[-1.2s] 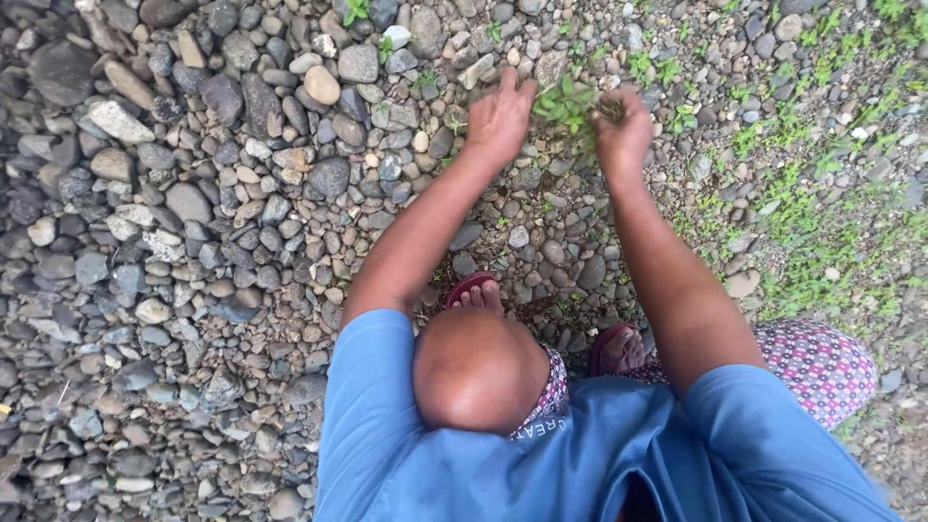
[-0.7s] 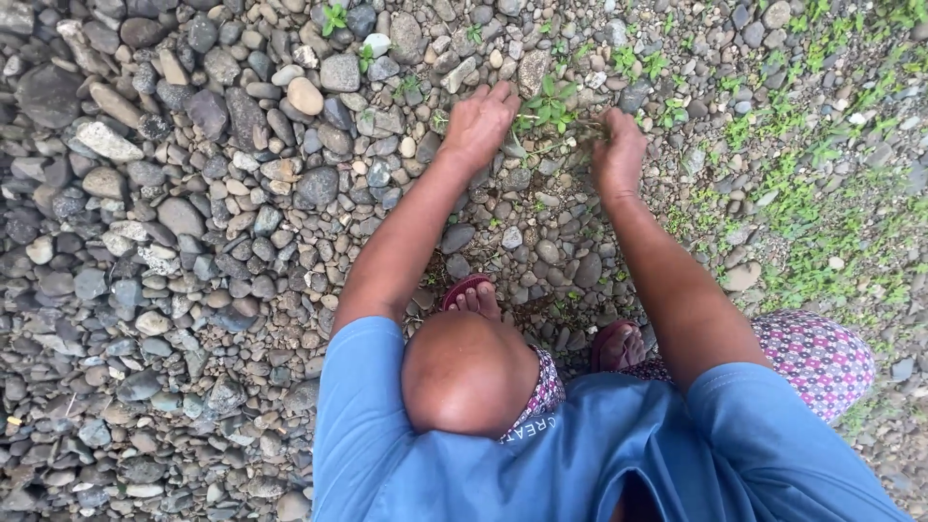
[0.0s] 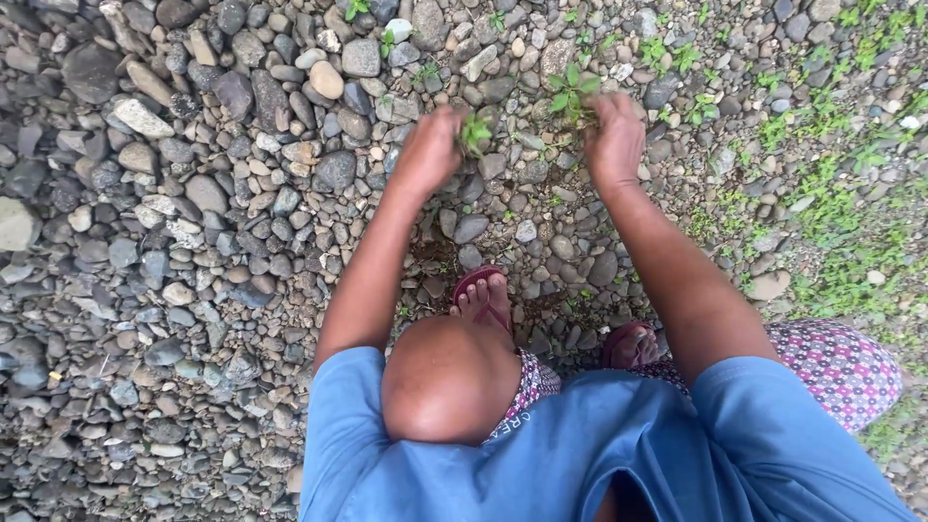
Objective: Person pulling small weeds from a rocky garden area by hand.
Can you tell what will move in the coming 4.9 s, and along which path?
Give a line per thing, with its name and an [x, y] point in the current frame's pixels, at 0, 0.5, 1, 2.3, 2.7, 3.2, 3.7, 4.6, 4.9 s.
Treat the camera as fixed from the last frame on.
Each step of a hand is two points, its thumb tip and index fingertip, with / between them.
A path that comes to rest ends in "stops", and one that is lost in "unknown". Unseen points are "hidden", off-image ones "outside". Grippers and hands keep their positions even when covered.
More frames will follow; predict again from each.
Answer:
bunch of leafy green weeds: [474, 133] [468, 163] [414, 119] [409, 98] [471, 166] [465, 164] [465, 161] [429, 60] [420, 54]
clump of small weeds with dirty roots: [587, 119] [586, 124] [526, 182] [584, 156] [587, 177] [606, 174] [712, 130] [692, 63] [697, 61]
left hand: [432, 153]/[470, 116] [439, 161]/[448, 162] [412, 146]/[420, 108] [410, 116]/[420, 95] [458, 167]/[466, 163] [449, 159]/[454, 152] [441, 152]/[454, 144] [405, 24]/[416, 45] [390, 64]/[409, 64]
right hand: [602, 131]/[587, 104] [595, 122]/[582, 126] [526, 185]/[520, 187] [566, 165]/[570, 159] [588, 196]/[568, 180] [590, 191]/[589, 177] [689, 133]/[711, 110] [676, 75]/[695, 52] [696, 70]/[690, 59]

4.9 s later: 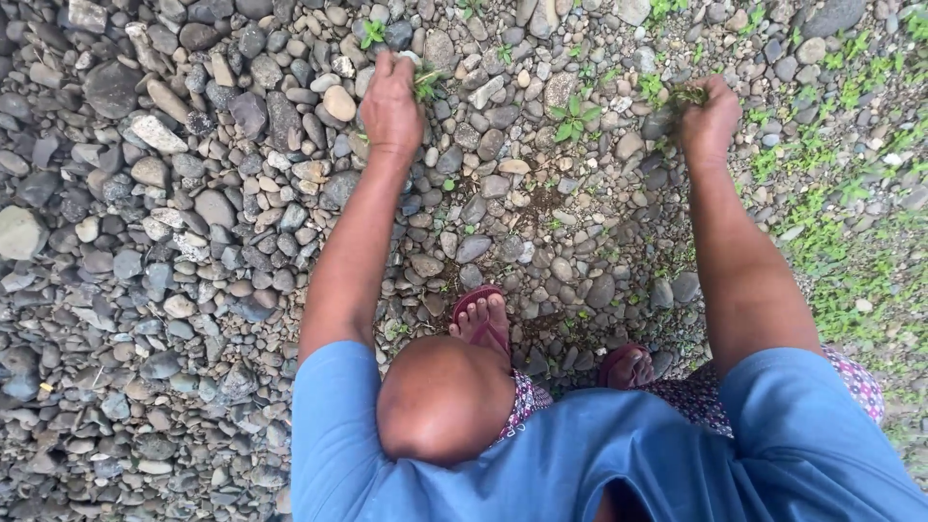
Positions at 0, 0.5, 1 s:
bunch of leafy green weeds: [425, 84] [430, 82] [374, 99]
clump of small weeds with dirty roots: [687, 96] [641, 85] [593, 86]
left hand: [396, 92]/[414, 93] [402, 92]/[419, 38] [394, 95]/[392, 83]
right hand: [686, 104]/[680, 94] [639, 94]/[644, 82] [600, 90]/[584, 81]

